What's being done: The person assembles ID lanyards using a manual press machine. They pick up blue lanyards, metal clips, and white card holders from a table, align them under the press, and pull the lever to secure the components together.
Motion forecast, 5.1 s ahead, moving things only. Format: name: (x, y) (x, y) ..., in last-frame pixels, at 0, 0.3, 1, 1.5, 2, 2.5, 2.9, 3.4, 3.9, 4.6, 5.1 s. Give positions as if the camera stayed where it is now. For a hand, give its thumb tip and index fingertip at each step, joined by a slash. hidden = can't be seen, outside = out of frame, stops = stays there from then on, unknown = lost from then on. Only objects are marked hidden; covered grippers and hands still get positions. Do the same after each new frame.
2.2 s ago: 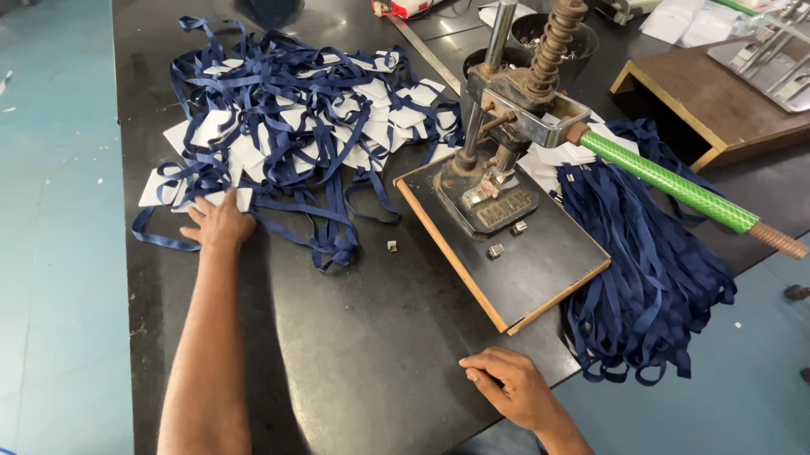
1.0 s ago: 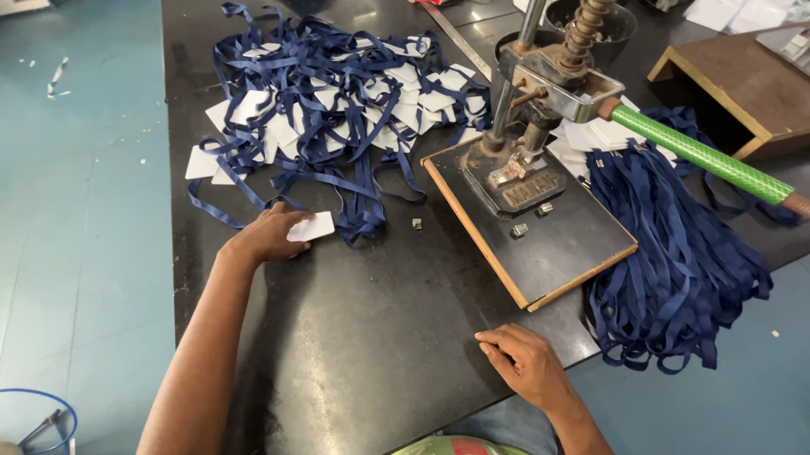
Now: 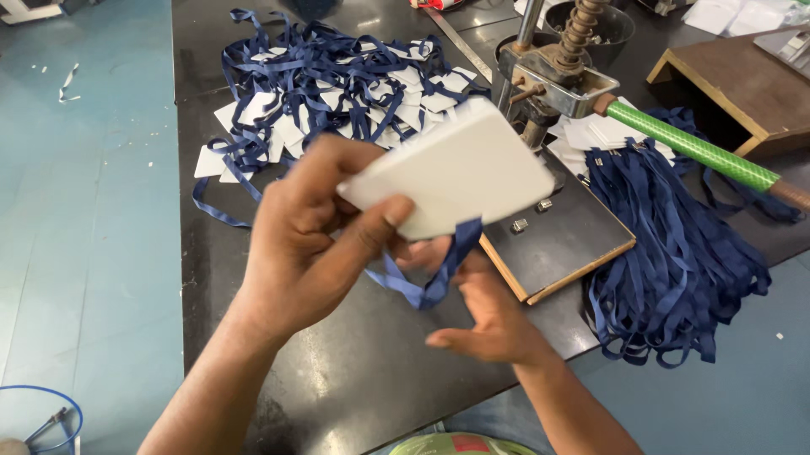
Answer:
white card holder with blue lanyard: (449, 174) (205, 69) (422, 256) (378, 244) (403, 266) (340, 236) (334, 234) (369, 249) (374, 255) (443, 252) (437, 260)
left hand: (406, 212)/(394, 191) (201, 112)/(178, 77) (407, 273)/(419, 262) (356, 258)/(371, 246) (388, 277)/(401, 268) (324, 255)/(334, 244) (314, 250)/(324, 238) (349, 259)/(363, 250) (356, 264)/(370, 254) (437, 316)/(429, 305) (424, 310)/(425, 276)
right hand: (433, 327)/(432, 260) (427, 341)/(413, 316) (450, 325)/(445, 301) (571, 397)/(567, 379) (432, 313)/(436, 278) (458, 381)/(458, 384) (493, 388)/(500, 387) (418, 330)/(411, 325) (444, 334)/(435, 292) (471, 262)/(477, 242) (463, 264)/(468, 245)

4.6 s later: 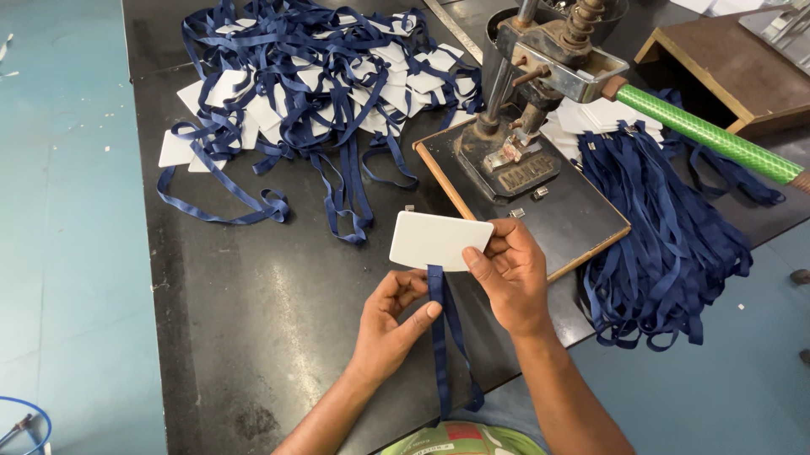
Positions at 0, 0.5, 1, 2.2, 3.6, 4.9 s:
white card holder with blue lanyard: (440, 241) (435, 250) (434, 250) (371, 246) (362, 252) (337, 236)
small metal clip: (539, 193) (539, 193) (539, 193) (546, 189) (368, 263) (368, 263)
left hand: (434, 308)/(426, 296) (422, 303)/(422, 267) (427, 301)/(441, 293) (374, 266)/(384, 262) (366, 265)/(376, 261) (342, 253)/(353, 251)
right hand: (470, 252)/(475, 231) (462, 254)/(465, 234) (461, 254)/(464, 240) (539, 197)/(554, 176) (506, 226)/(504, 199) (423, 309)/(420, 267)

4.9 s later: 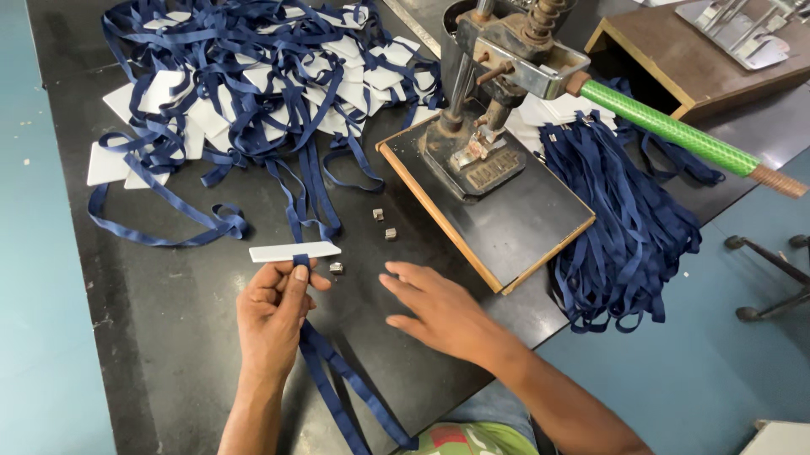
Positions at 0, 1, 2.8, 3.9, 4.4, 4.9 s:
white card holder with blue lanyard: (295, 252) (440, 315) hidden (447, 393) (450, 396) (450, 402)
handful of metal clips: hidden hidden (588, 61) (391, 270) stops
small metal clip: hidden hidden hidden (395, 303) (399, 306) (402, 321)
left hand: (302, 270)/(314, 266) (423, 325)/(422, 332) unknown
right hand: (394, 322)/(388, 278) outside (589, 32)/(584, 41) (386, 244)/(386, 237) (402, 319)/(397, 299) (401, 327)/(400, 315)

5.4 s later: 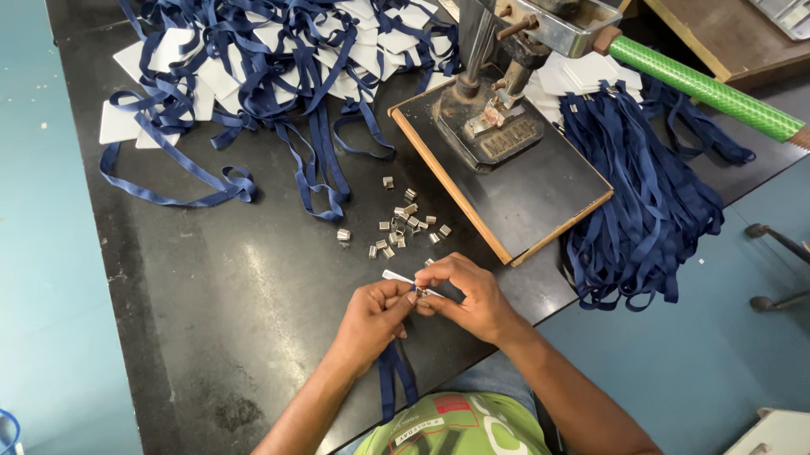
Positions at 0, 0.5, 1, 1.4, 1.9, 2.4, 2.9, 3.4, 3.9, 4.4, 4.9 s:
white card holder with blue lanyard: (410, 283) (397, 277) (387, 277) (395, 273) (389, 277) (323, 278) (450, 337) (468, 336) (465, 331) (442, 333) (444, 330)
small metal clip: (419, 292) (421, 292) (423, 285) (421, 284) (416, 288) (390, 315) (394, 320) stops
left hand: (416, 297)/(426, 301) (415, 296)/(424, 296) (418, 294)/(424, 290) (415, 293)/(419, 286) (408, 291)/(414, 286) (331, 291)/(337, 284) (432, 365)/(441, 355) (427, 373)/(439, 359) (426, 374)/(444, 356) (421, 372)/(416, 336) (428, 367)/(417, 340)
right hand: (425, 301)/(423, 276) (430, 303)/(420, 284) (428, 289)/(429, 281) (427, 287)/(428, 280) (424, 293)/(420, 276) (398, 325)/(389, 306) (452, 317)/(427, 277) (479, 318)/(468, 280) (473, 318)/(467, 291) (444, 380)/(430, 359) (441, 370)/(433, 350)

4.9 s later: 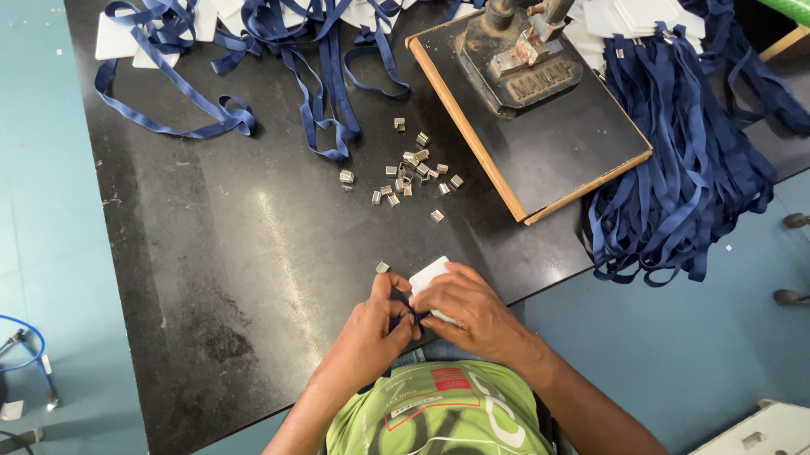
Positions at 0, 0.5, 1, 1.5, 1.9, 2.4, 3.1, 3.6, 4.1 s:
white card holder with blue lanyard: (433, 283) (432, 279) (431, 281) (432, 281) (430, 284) (429, 283) (433, 278) (433, 277) (414, 258)
left hand: (412, 318)/(404, 291) (405, 315)/(397, 291) (406, 316)/(402, 299) (408, 321)/(401, 300) (409, 322)/(403, 301) (412, 325)/(403, 302) (410, 324)/(401, 301) (411, 324)/(403, 300) (384, 285)/(380, 276)
right hand: (425, 323)/(419, 302) (422, 323)/(416, 308) (422, 328)/(426, 324) (423, 325)/(434, 328) (422, 332)/(424, 326) (424, 334)/(430, 330) (425, 330)/(424, 329) (423, 317)/(430, 297) (392, 276)/(396, 261)

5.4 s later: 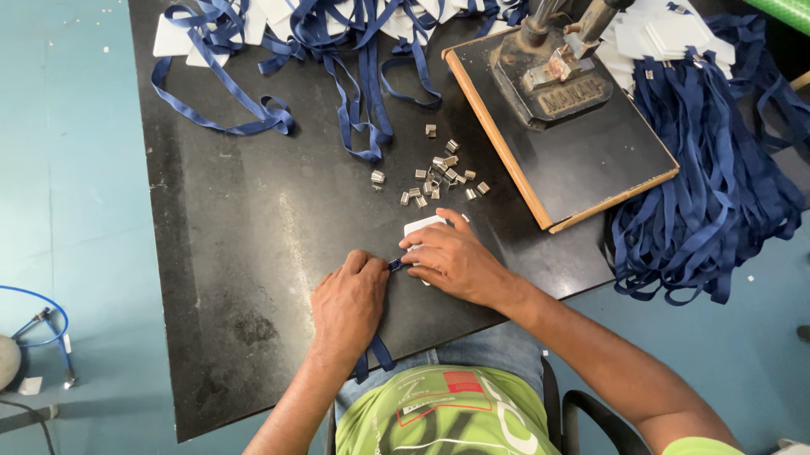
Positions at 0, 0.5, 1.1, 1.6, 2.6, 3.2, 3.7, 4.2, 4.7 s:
white card holder with blue lanyard: (424, 236) (422, 232) (422, 229) (421, 256) (430, 255) (481, 234) (598, 105) (598, 59) (597, 60)
small metal clip: (395, 264) (391, 267) (391, 268) (391, 268) (399, 274) (437, 265) (551, 109) hidden hidden
green press lever: (785, 10) (785, 10) (785, 10) (785, 10) (785, 10) (785, 10) (785, 10) (785, 10) (768, 81)
left hand: (384, 273)/(381, 271) (384, 273)/(381, 269) (381, 275)/(379, 266) (380, 279)/(383, 272) (392, 284)/(391, 270) (430, 277)/(436, 268) (541, 108)/(543, 118) (551, 55)/(546, 69) (554, 55)/(547, 70)
right hand: (411, 275)/(405, 260) (401, 275)/(397, 261) (405, 271)/(397, 263) (396, 277)/(391, 261) (430, 288)/(435, 215) (492, 229)/(491, 185) (611, 97)/(618, 69) (710, 4)/outside outside

